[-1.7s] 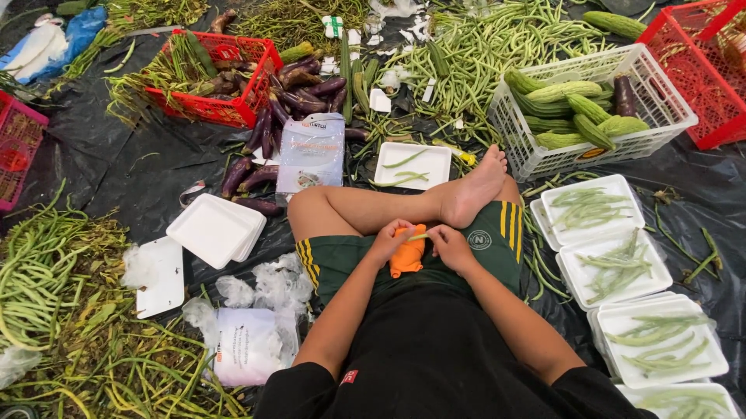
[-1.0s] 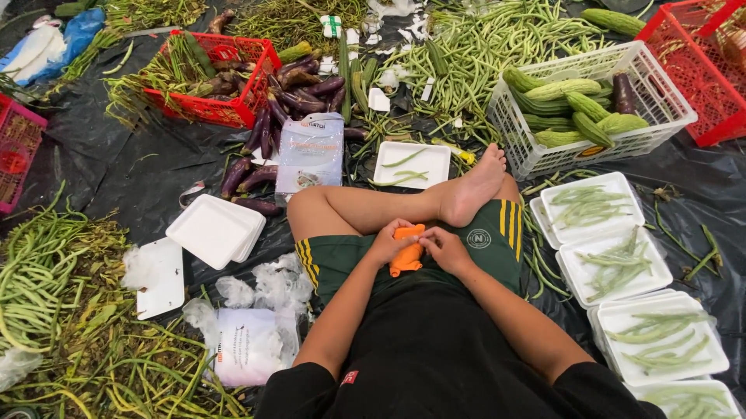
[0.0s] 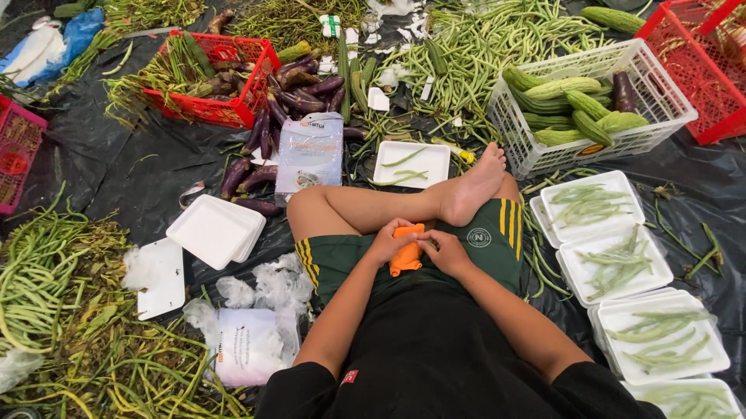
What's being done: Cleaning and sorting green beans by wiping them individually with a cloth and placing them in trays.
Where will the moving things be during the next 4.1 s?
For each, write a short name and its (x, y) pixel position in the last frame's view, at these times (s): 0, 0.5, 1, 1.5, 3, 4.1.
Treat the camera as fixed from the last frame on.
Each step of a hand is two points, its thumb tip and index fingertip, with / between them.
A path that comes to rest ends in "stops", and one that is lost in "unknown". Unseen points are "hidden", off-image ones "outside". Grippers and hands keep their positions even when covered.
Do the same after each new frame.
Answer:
right hand: (421, 245)/(420, 239) (439, 223)/(437, 220) (433, 228)/(431, 223) (423, 237)/(422, 232) (424, 235)/(424, 231) (429, 236)/(425, 225)

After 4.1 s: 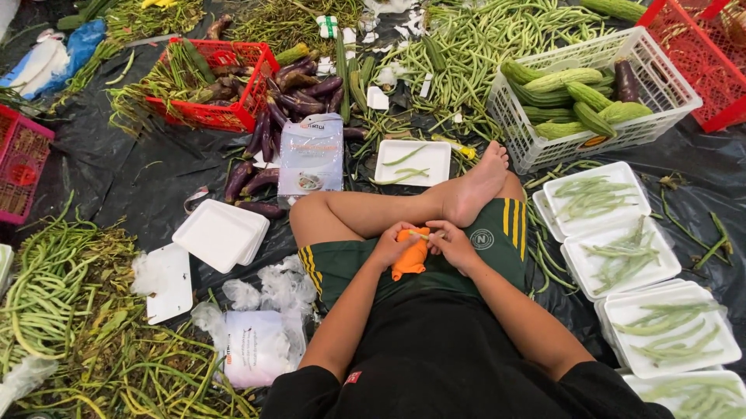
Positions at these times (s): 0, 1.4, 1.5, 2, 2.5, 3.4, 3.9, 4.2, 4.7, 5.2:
right hand: (431, 235)/(427, 224) (427, 234)/(430, 244) (424, 236)/(430, 249) (425, 233)/(432, 242) (427, 238)/(428, 238) (424, 247)/(423, 238) (426, 244)/(423, 238) (425, 243)/(422, 239) (425, 235)/(428, 236) (427, 234)/(430, 233)

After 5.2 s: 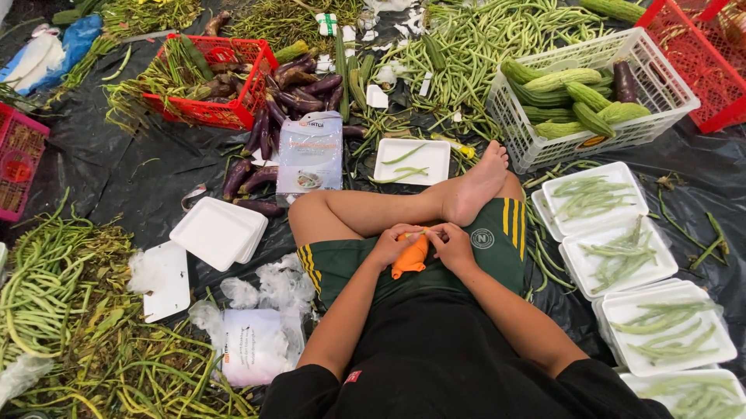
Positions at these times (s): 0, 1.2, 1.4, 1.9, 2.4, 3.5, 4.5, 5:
left hand: (421, 235)/(421, 230) (420, 237)/(422, 230) (419, 237)/(421, 231) (421, 237)/(419, 234) (423, 238)/(420, 236) (422, 234)/(422, 241) (408, 220)/(406, 236) (410, 221)/(409, 238)

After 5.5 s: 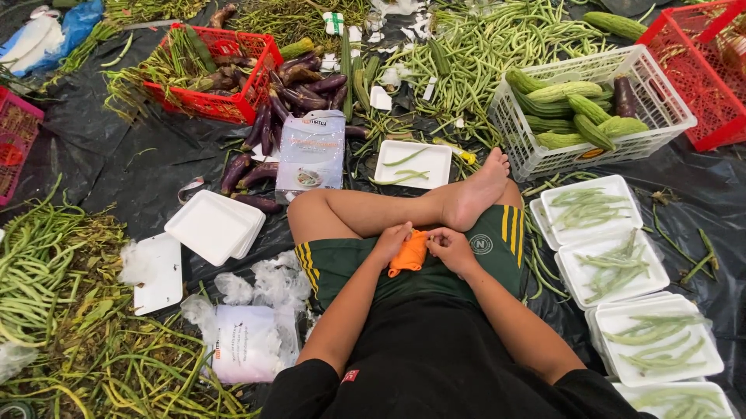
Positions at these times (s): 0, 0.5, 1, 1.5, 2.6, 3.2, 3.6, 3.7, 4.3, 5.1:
short green bean: hidden hidden hidden hidden (421, 237) (437, 219) (421, 200) (419, 195) (400, 186) hidden
left hand: (411, 224)/(410, 240) (411, 224)/(409, 240) (411, 224)/(410, 240) (423, 235)/(418, 245) (419, 233)/(418, 230) (411, 224)/(414, 228) (413, 225)/(415, 230) (414, 225)/(415, 230) (425, 237)/(420, 225) (418, 233)/(413, 226)
right hand: (427, 243)/(427, 235) (459, 227)/(461, 204) (469, 221)/(465, 200) (419, 245)/(420, 228) (425, 240)/(427, 237) (439, 224)/(437, 222) (430, 203)/(429, 200) (428, 196)/(426, 195) (437, 208)/(432, 206) (389, 196)/(399, 198)

